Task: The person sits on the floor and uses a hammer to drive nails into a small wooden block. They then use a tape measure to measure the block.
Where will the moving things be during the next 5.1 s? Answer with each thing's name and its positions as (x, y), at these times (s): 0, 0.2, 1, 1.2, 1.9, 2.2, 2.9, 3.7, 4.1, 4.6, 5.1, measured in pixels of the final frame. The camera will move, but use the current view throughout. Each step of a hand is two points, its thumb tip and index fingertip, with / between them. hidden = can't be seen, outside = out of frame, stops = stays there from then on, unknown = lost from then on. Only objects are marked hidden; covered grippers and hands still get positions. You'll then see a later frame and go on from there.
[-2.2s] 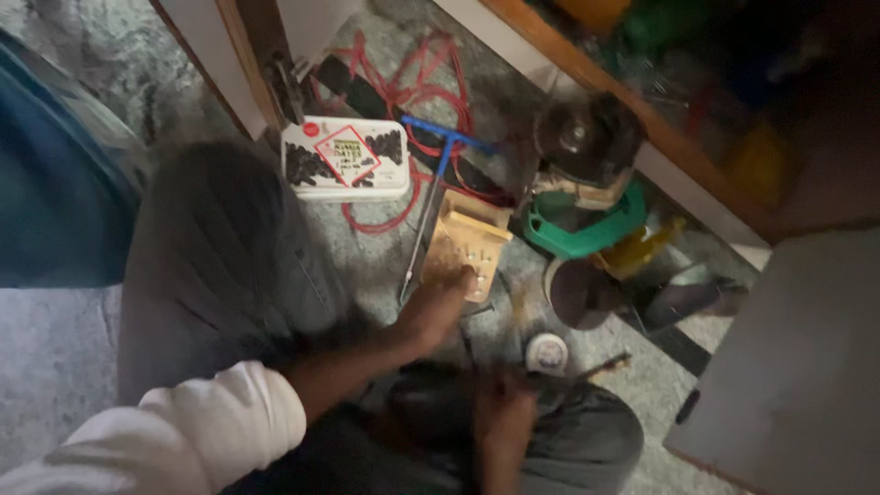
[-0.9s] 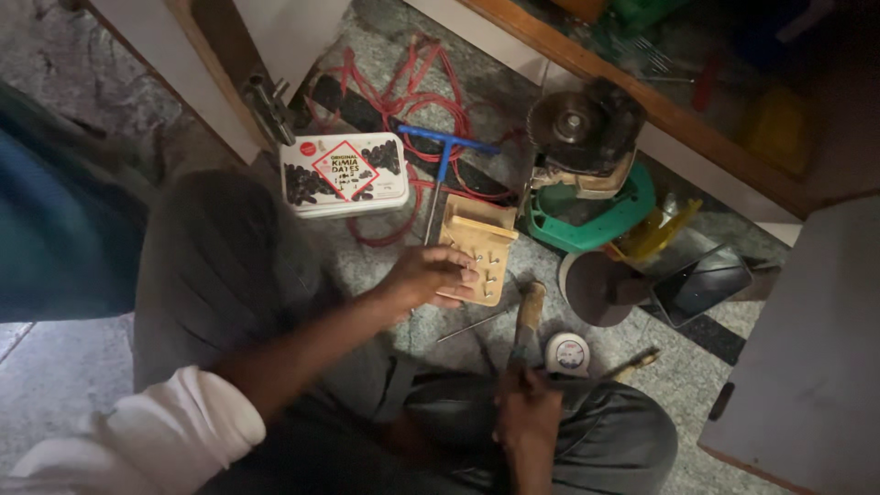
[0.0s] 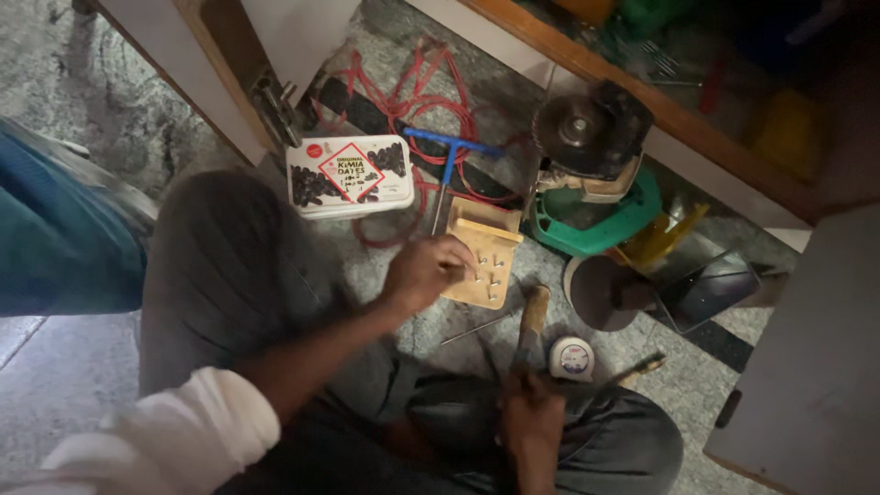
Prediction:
wooden-handled chisel: (529, 337) (526, 332) (528, 333) (527, 334) (527, 333) (503, 327) (482, 330) (507, 328) (500, 331) (502, 335) (492, 342)
left hand: (465, 268)/(467, 257) (468, 280)/(472, 273) (467, 286)/(475, 281) (469, 287)/(474, 280) (467, 292)/(481, 281) (469, 286)/(475, 266) (457, 288)/(475, 238) (457, 289)/(475, 246) (465, 291)/(467, 279) (454, 290)/(459, 290) (456, 291)/(467, 286)
right hand: (509, 373)/(503, 378) (509, 376)/(504, 370) (507, 373)/(501, 374) (507, 374)/(501, 370) (507, 375)/(501, 374) (488, 392)/(498, 377) (475, 401)/(482, 374) (485, 392)/(506, 381) (480, 394)/(501, 381) (480, 404)/(500, 390) (471, 410)/(482, 383)

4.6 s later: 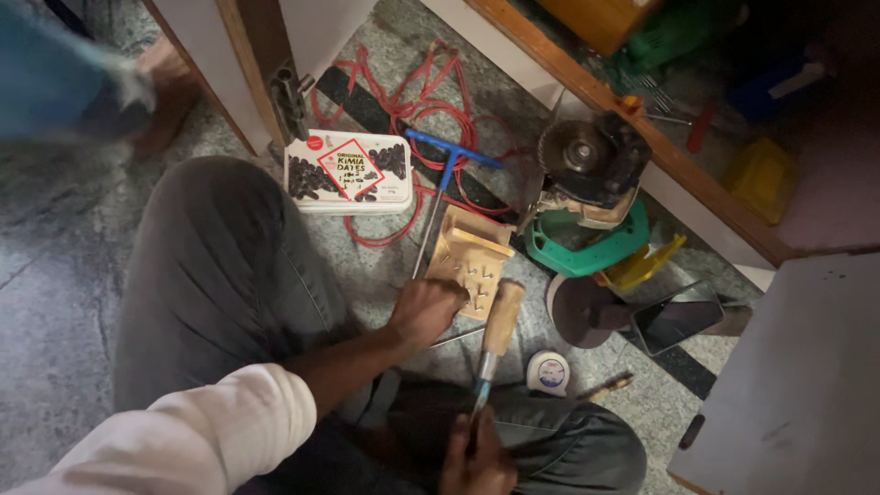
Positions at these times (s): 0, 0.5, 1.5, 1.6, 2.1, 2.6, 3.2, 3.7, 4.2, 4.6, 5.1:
wooden-handled chisel: (492, 352) (481, 357) (478, 336) (480, 339) (484, 340) (488, 342) (491, 343) (492, 343) (464, 340) (452, 334) (456, 332)
left hand: (448, 301)/(452, 302) (450, 302)/(461, 298) (458, 273)/(462, 265) (452, 274)/(458, 270) (444, 278)/(455, 274) (441, 275)/(454, 269) (445, 276)/(453, 270) (442, 273)/(449, 267) (452, 266)/(451, 263) (450, 258)/(447, 261) (449, 251)/(443, 273)
right hand: (464, 419)/(484, 407) (454, 423)/(467, 397) (457, 397)/(472, 380) (456, 400)/(473, 380) (464, 400)/(477, 384) (464, 402)/(479, 383) (466, 403)/(481, 387) (465, 403)/(480, 385) (448, 402)/(458, 386) (440, 396)/(449, 377) (438, 405)/(444, 378)

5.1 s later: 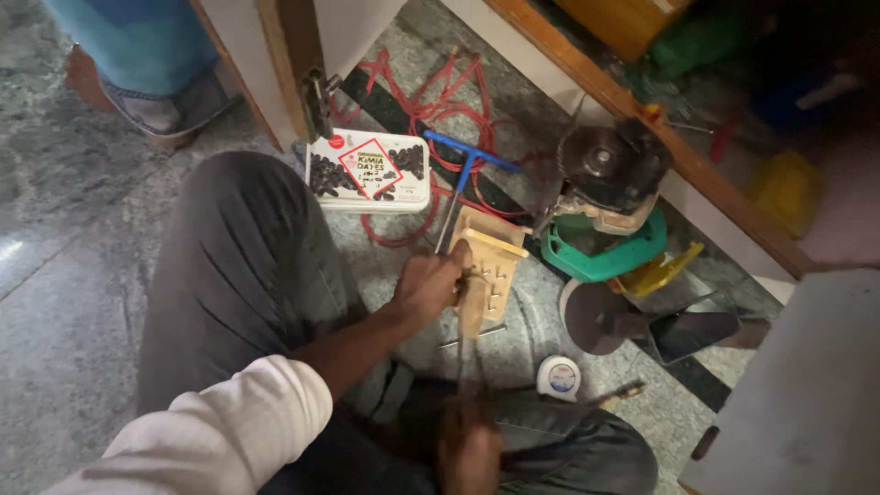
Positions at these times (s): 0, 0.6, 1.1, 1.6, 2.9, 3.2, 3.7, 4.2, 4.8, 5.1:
wooden-handled chisel: (469, 338) (520, 346) (521, 354) (520, 350) (522, 355) (522, 355) (521, 355) (468, 325) (464, 311) (482, 305)
left hand: (464, 258)/(456, 279) (432, 244)/(442, 230) (454, 279)/(464, 258) (452, 280)/(450, 271) (450, 260)/(455, 253) (454, 262)/(458, 257) (458, 264)/(460, 259) (459, 247)/(451, 247) (449, 252)/(449, 248) (449, 248)/(447, 243)
right hand: (448, 411)/(455, 384) (483, 405)/(507, 398) (486, 409)/(505, 398) (486, 408)/(502, 394) (490, 409)/(496, 400) (492, 410)/(497, 401) (490, 411)/(499, 397) (455, 392)/(466, 374) (456, 376)/(466, 353) (462, 372)/(470, 358)

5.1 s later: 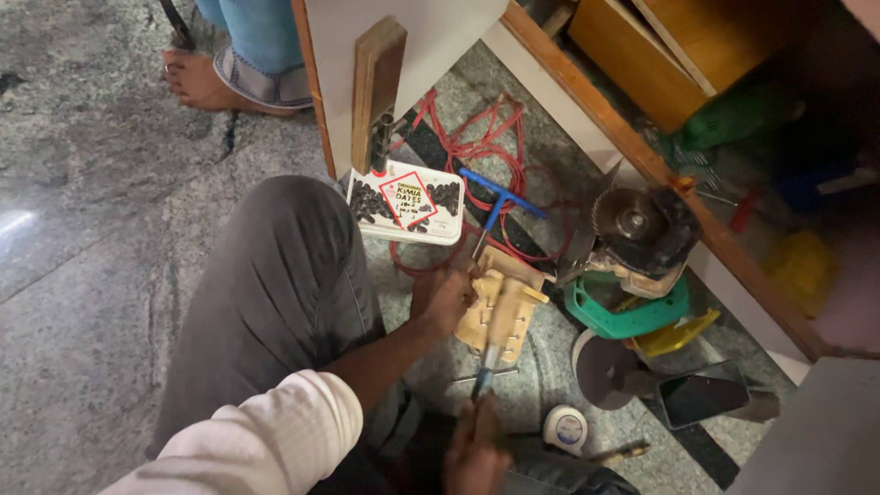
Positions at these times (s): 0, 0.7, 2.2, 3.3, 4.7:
wooden-handled chisel: (495, 344) (473, 345) (533, 393) (502, 380) (467, 367)
left hand: (471, 282)/(469, 277) (462, 275)/(467, 280) (466, 313)/(470, 304) (464, 318)/(468, 305) (457, 307)/(465, 293)
right hand: (467, 409)/(476, 395) (455, 405)/(463, 389) (499, 447)/(495, 444) (475, 445)/(488, 429) (450, 428)/(455, 414)

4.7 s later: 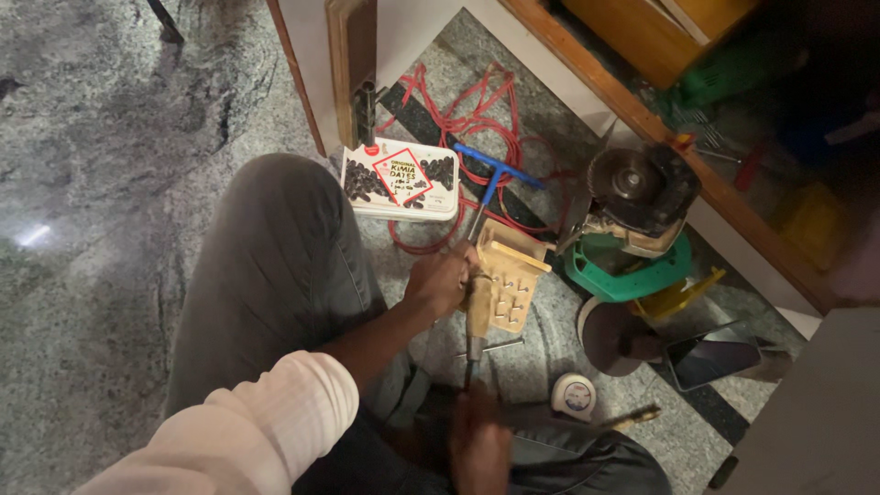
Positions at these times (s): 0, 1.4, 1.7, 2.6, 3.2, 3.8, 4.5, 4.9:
wooden-handled chisel: (476, 338) (501, 349) (500, 345) (533, 361) (520, 357) (519, 355) (566, 378) (565, 387)
left hand: (463, 280)/(470, 266) (482, 306)/(484, 290) (481, 301)/(484, 292) (477, 304)/(481, 293) (494, 313)/(493, 274) (491, 313)/(496, 263) (488, 292)/(495, 250) (432, 275)/(431, 275)
right hand: (463, 398)/(467, 384) (483, 413)/(500, 397) (479, 407)/(494, 392) (501, 418)/(518, 412) (496, 421)/(514, 407) (497, 420)/(516, 408) (533, 426)/(539, 418) (557, 433)/(537, 426)

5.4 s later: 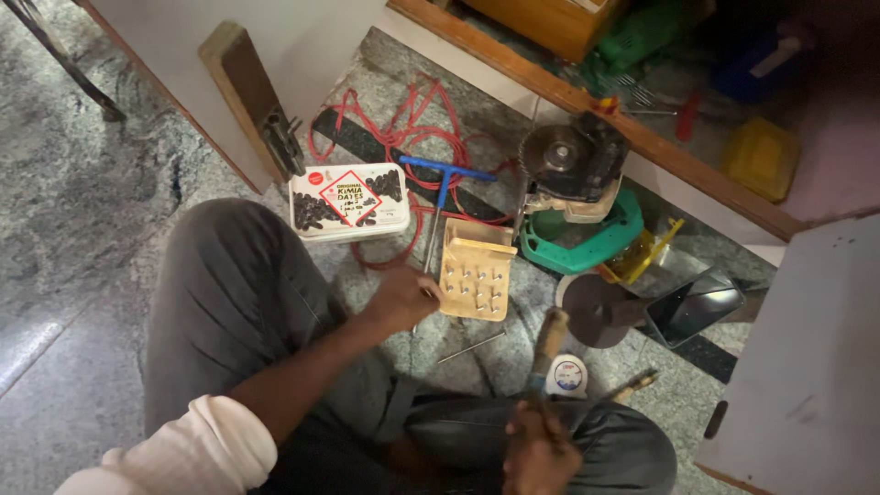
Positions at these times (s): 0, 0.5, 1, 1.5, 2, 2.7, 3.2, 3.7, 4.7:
wooden-handled chisel: (543, 360) (510, 354) (517, 357) (518, 358) (510, 353) (482, 349) (477, 346) stops
left hand: (435, 306)/(436, 300) (451, 307)/(456, 307) (449, 297)/(456, 288) (452, 305)/(457, 296) (453, 307)/(453, 300) (456, 300)/(449, 283) stops
right hand: (525, 411)/(524, 405) (502, 401)/(494, 400) (506, 409)/(502, 396) (506, 404)/(498, 399) (492, 418)/(508, 401) (471, 415)/(485, 389) stops

